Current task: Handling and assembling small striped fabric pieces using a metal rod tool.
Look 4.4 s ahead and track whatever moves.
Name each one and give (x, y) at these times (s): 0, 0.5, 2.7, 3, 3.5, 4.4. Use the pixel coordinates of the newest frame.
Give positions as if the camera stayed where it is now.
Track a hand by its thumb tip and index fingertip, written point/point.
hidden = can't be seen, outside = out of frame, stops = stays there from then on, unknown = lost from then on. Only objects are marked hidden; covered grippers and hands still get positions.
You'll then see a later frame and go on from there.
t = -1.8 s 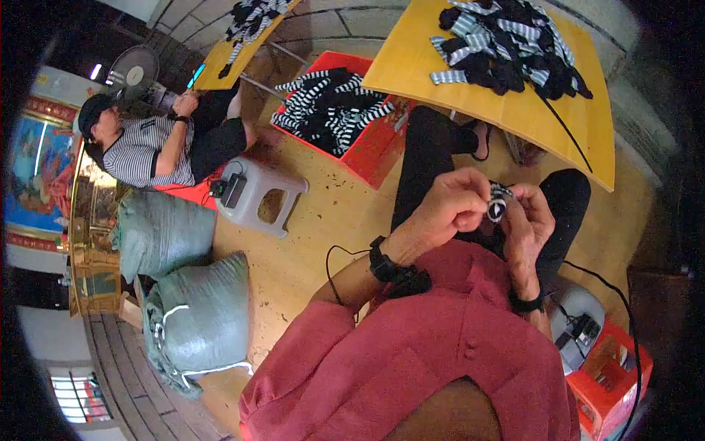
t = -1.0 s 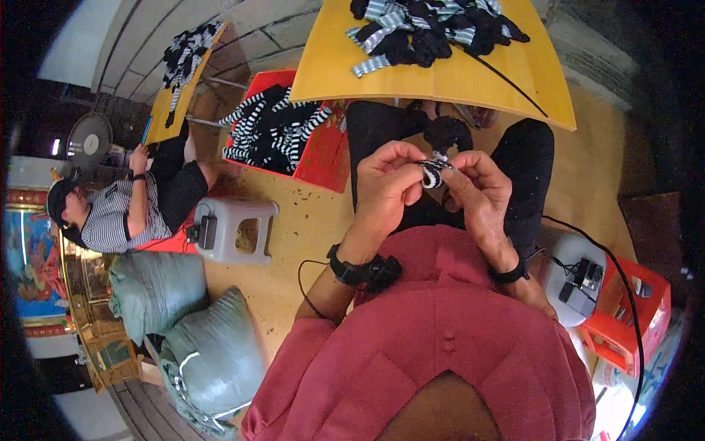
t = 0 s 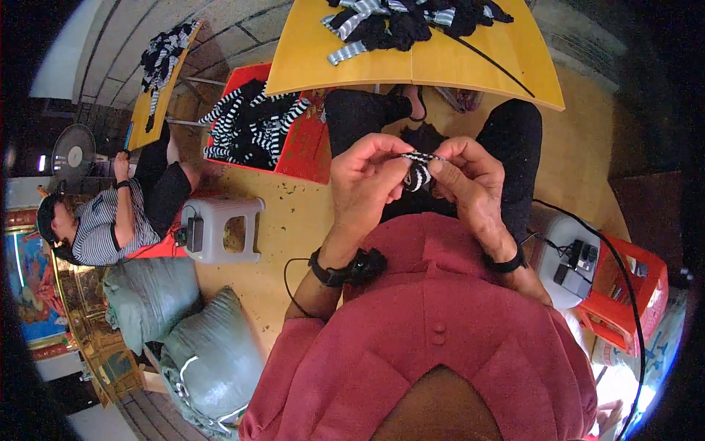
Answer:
black-and-white striped fabric piece: (419, 166) (421, 159) (443, 185) (431, 179) (431, 173) (428, 182)
left hand: (404, 160)/(407, 149) (405, 154)/(403, 132) (423, 176)/(418, 158) (421, 156)/(413, 144) (410, 159)/(397, 129) (415, 159)/(399, 126)
right hand: (434, 164)/(437, 160) (445, 152)/(445, 151) (451, 145)/(452, 147) (463, 158)/(462, 158) (449, 149)/(448, 150) (453, 164)/(453, 163)

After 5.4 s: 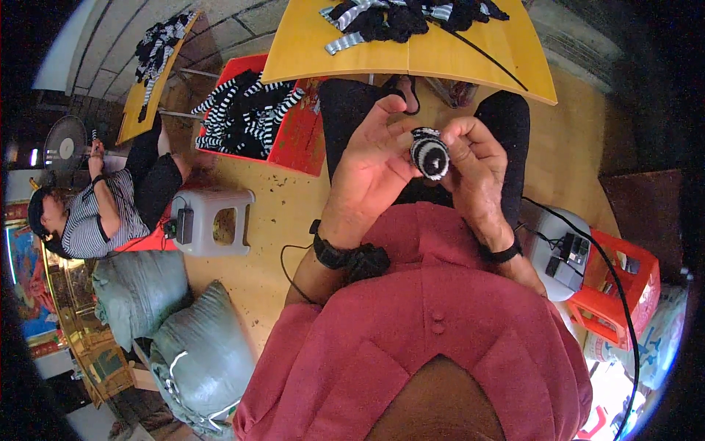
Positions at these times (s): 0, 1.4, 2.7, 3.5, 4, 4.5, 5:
black-and-white striped fabric piece: (430, 153) (383, 109) (381, 140) (277, 102) (292, 111) (287, 138) (279, 159)
thin dark metal rod: (486, 56) (486, 56) (486, 56) (472, 72) (393, 144) (393, 151) (402, 157)
left hand: (396, 131)/(401, 102) (365, 100)/(378, 87) (349, 81)/(361, 101) (247, 78)/(256, 80) (250, 70)/(265, 83) (242, 90)/(256, 92) (260, 104)/(263, 102)
right hand: (448, 131)/(445, 135) (439, 134)/(427, 120) (411, 191)/(383, 137) (504, 112)/(504, 109) (445, 174)/(438, 161) (442, 184)/(440, 175) (441, 189)/(440, 182)

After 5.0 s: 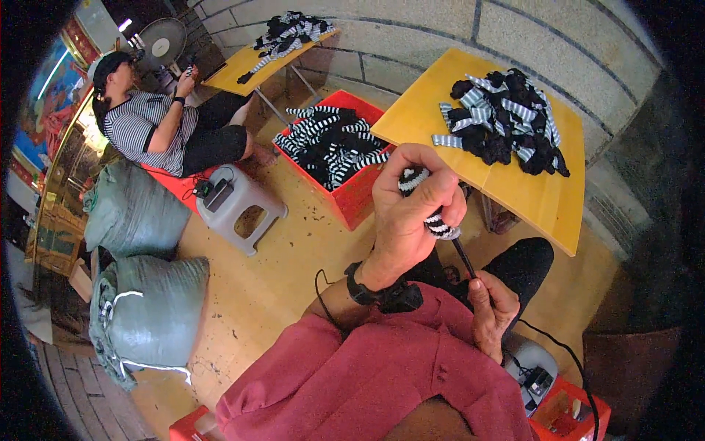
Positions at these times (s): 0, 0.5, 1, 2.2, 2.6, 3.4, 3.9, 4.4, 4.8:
black-and-white striped fabric piece: (430, 209) (431, 210) (449, 203) (439, 234) (417, 221) (432, 217) (390, 195) (421, 206) (433, 202)
thin dark metal rod: (459, 249) (464, 270) hidden hidden (462, 270) (454, 264) (450, 261) hidden hidden
left hand: (444, 175)/(436, 171) (480, 220)/(467, 192) (485, 222)/(492, 196) (430, 165)/(448, 187) (355, 117)/(418, 141) (455, 199)/(459, 201) (395, 172)/(432, 190) (434, 201)/(448, 235) (405, 163)/(432, 153)
right hand: (474, 283)/(475, 278) (469, 288)/(468, 283) (468, 275)/(466, 272) (463, 280)/(462, 275) (469, 278)/(471, 272) (455, 274)/(446, 277) (460, 276)/(459, 271) (464, 272)/(466, 268) (469, 267)/(469, 262)

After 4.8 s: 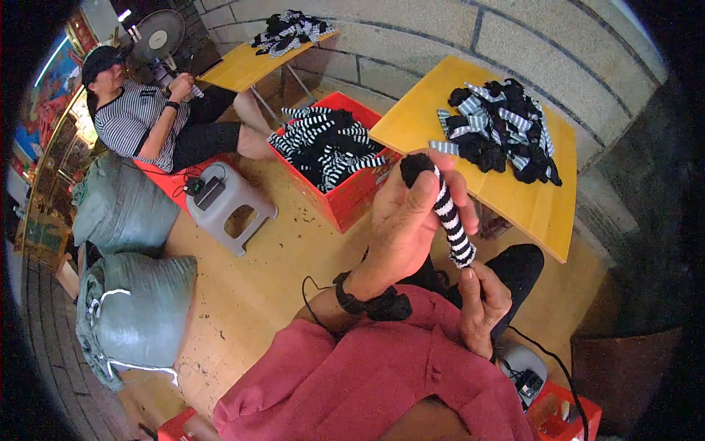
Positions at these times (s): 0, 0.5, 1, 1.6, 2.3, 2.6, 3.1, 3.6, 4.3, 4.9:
black-and-white striped fabric piece: (444, 207) (443, 221) (440, 214) (453, 220) (454, 217) (438, 206) (453, 215) (452, 211) (459, 211) (440, 209)
left hand: (420, 168)/(444, 161) (428, 206)/(452, 216) (436, 187)/(458, 181) (466, 225)/(481, 234) (453, 200)/(481, 198) (425, 157)/(441, 154) (451, 198)/(470, 195) (446, 189)/(472, 194) (459, 195)/(480, 205) (445, 170)/(465, 175)
right hand: (468, 271)/(468, 266) (464, 276)/(462, 271) (460, 281)/(456, 278) (465, 267)/(468, 257) (463, 275)/(455, 248) (458, 274)/(465, 253) (461, 270)/(454, 247) (462, 270)/(472, 247) (461, 267)/(468, 243) (461, 276)/(470, 251)

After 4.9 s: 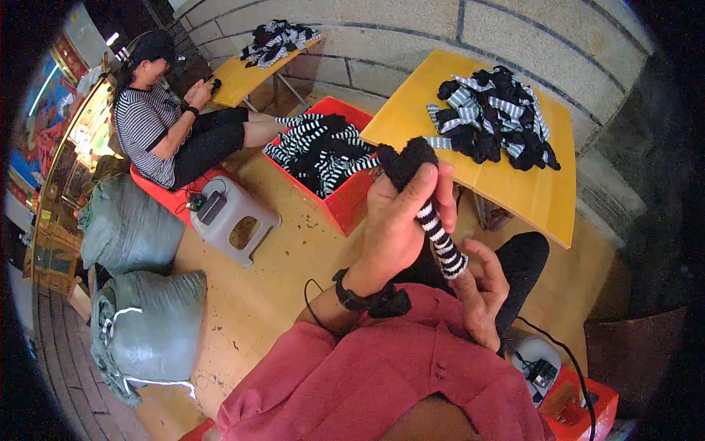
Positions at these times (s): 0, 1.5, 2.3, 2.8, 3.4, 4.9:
black-and-white striped fabric piece: (425, 207) (450, 212) (422, 196) (449, 209) (436, 214) (443, 228)
left hand: (425, 168)/(448, 170) (434, 193)/(437, 192) (418, 164)/(395, 163) (442, 202)/(425, 195) (416, 174)/(404, 154) (454, 207)/(460, 182)
right hand: (458, 272)/(466, 245) (459, 261)/(462, 238) (449, 265)/(451, 245) (459, 261)/(462, 243) (456, 266)/(455, 247) (454, 271)/(462, 240)

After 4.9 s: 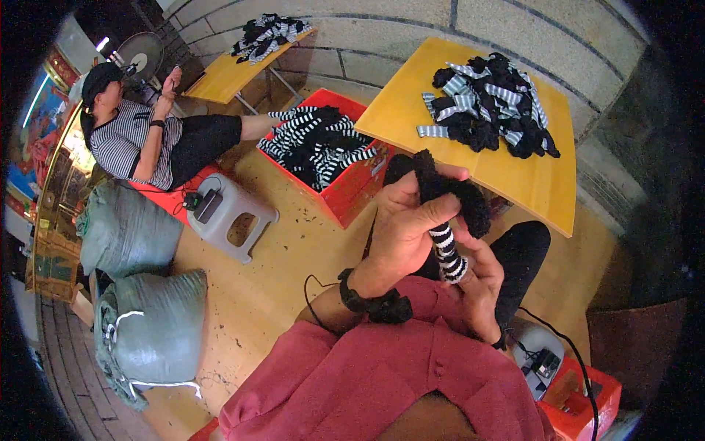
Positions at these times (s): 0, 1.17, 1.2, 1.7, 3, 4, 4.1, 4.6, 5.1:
black-and-white striped fabric piece: (443, 220) (357, 156) (362, 156) (392, 191) hidden hidden hidden hidden hidden
thin dark metal rod: hidden (517, 237) (513, 237) (433, 238) (469, 191) (528, 165) (518, 171) (513, 172) (530, 181)
black-and-white striped fabric piece: (445, 131) (445, 131) (445, 131) (445, 131) (459, 137) (499, 204) (499, 208) (499, 228) (482, 224)
left hand: (454, 200)/(459, 173) (333, 118)/(344, 119) (338, 119)/(348, 120) (372, 151)/(378, 148) (429, 142)/(423, 140) (455, 179)/(458, 172) (451, 182)/(452, 176) (462, 207)/(460, 198) (468, 226)/(463, 209)
right hand: (455, 265)/(462, 232) (502, 253)/(501, 256) (506, 252)/(504, 255) (415, 245)/(415, 253) (455, 221)/(447, 228) (516, 194)/(504, 195) (518, 191)/(518, 196) (516, 178)/(520, 178) (488, 222)/(493, 209)

